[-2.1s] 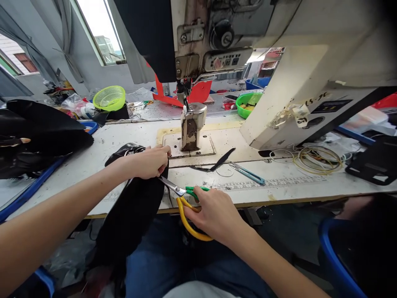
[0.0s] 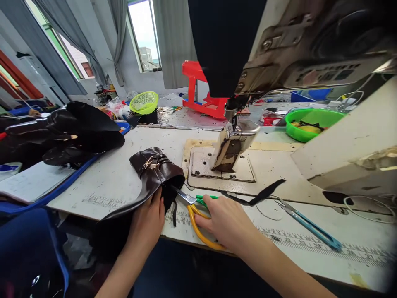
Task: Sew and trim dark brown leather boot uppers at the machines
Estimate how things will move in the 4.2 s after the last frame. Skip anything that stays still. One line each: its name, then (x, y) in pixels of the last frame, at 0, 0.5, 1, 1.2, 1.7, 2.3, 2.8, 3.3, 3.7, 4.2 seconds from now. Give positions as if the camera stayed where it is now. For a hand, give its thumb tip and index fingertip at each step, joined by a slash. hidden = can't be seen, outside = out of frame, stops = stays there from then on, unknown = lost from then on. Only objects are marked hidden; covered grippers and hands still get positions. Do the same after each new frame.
scissors with yellow and green handles: (195, 205) (191, 214) (194, 213) (192, 213) (195, 212) (198, 212) (195, 217) (199, 242) (202, 267) (193, 255)
dark brown leather boot upper with buckle: (152, 180) (152, 181) (152, 181) (151, 181) (154, 180) (158, 181) (159, 181) (160, 200) (159, 194) (160, 192)
left hand: (161, 197)/(161, 186) (159, 197)/(163, 187) (160, 198)/(164, 187) (160, 199)/(164, 186) (161, 200)/(165, 187) (162, 202)/(166, 189) (164, 202)/(167, 189) (171, 222)/(174, 210) (168, 213)/(171, 207) (170, 209)/(168, 203)
right hand: (201, 212)/(207, 214) (199, 223)/(207, 229) (203, 224)/(210, 228) (201, 224)/(210, 229) (203, 223)/(210, 223) (205, 222)/(214, 218) (201, 227)/(211, 225) unknown

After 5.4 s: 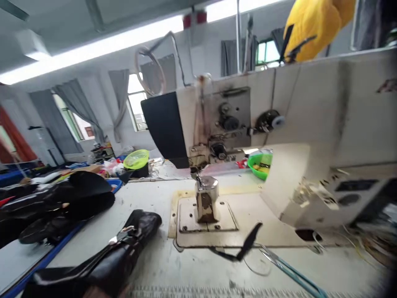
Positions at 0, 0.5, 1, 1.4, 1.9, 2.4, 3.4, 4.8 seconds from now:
scissors with yellow and green handles: hidden hidden (198, 280) outside outside outside outside (282, 280)
dark brown leather boot upper with buckle: hidden hidden (152, 289) (151, 297) outside (152, 295) (162, 258) (158, 279)

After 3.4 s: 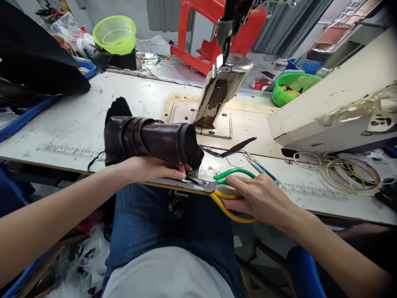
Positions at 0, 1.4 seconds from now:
scissors with yellow and green handles: (215, 188) (269, 167)
dark brown leather boot upper with buckle: (152, 141) (148, 152)
left hand: (187, 177)/(182, 177) (113, 186)/(101, 181)
right hand: (220, 196)/(232, 193) (252, 176)/(256, 167)

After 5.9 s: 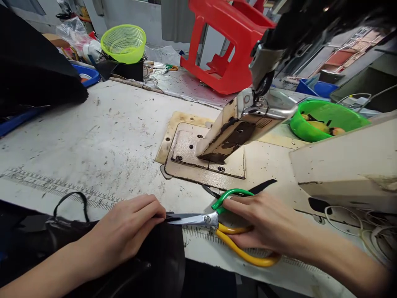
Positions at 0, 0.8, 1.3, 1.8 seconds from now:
scissors with yellow and green handles: (217, 222) (208, 223) (192, 221) (183, 219)
dark brown leather boot upper with buckle: (143, 265) (131, 276) (120, 277) (101, 281)
left hand: (157, 214)/(162, 223) (159, 211)/(160, 220) (161, 201)/(156, 207) (155, 200)/(151, 203)
right hand: (232, 225)/(240, 222) (222, 233)/(231, 226) (204, 226)/(209, 224) (191, 226)/(202, 224)

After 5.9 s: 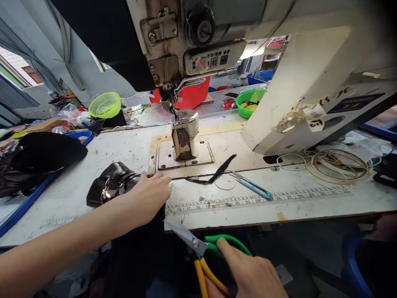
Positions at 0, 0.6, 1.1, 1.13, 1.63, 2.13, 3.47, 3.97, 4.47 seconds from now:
scissors with yellow and green handles: hidden (178, 226) (169, 227) (168, 227) (147, 223) (113, 221) (139, 214) (158, 213) (171, 223)
dark brown leather boot upper with buckle: (130, 228) (125, 231) (116, 235) (116, 235) (101, 240) (84, 194) (94, 196) (110, 194) (116, 195)
left hand: (154, 201)/(158, 207) (145, 199)/(150, 203) (146, 202)/(148, 207) (146, 202)/(148, 207) (144, 198)/(143, 203) (94, 213)/(109, 211) (109, 213)/(113, 202) (121, 214)/(125, 200) (126, 208)/(130, 200)

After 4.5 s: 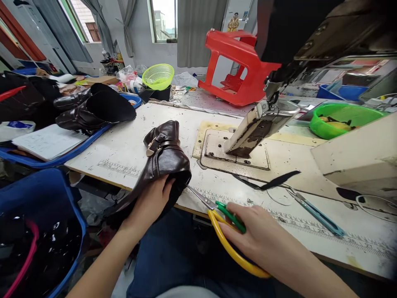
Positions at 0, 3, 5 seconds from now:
scissors with yellow and green handles: (215, 210) (307, 166) (288, 228)
dark brown leather boot upper with buckle: (163, 163) (191, 176) (202, 176)
left hand: (171, 178)/(172, 172) (234, 223)/(231, 206) (239, 208)/(242, 207)
right hand: (220, 218)/(230, 228) (309, 194)/(306, 189) (306, 238)/(319, 239)

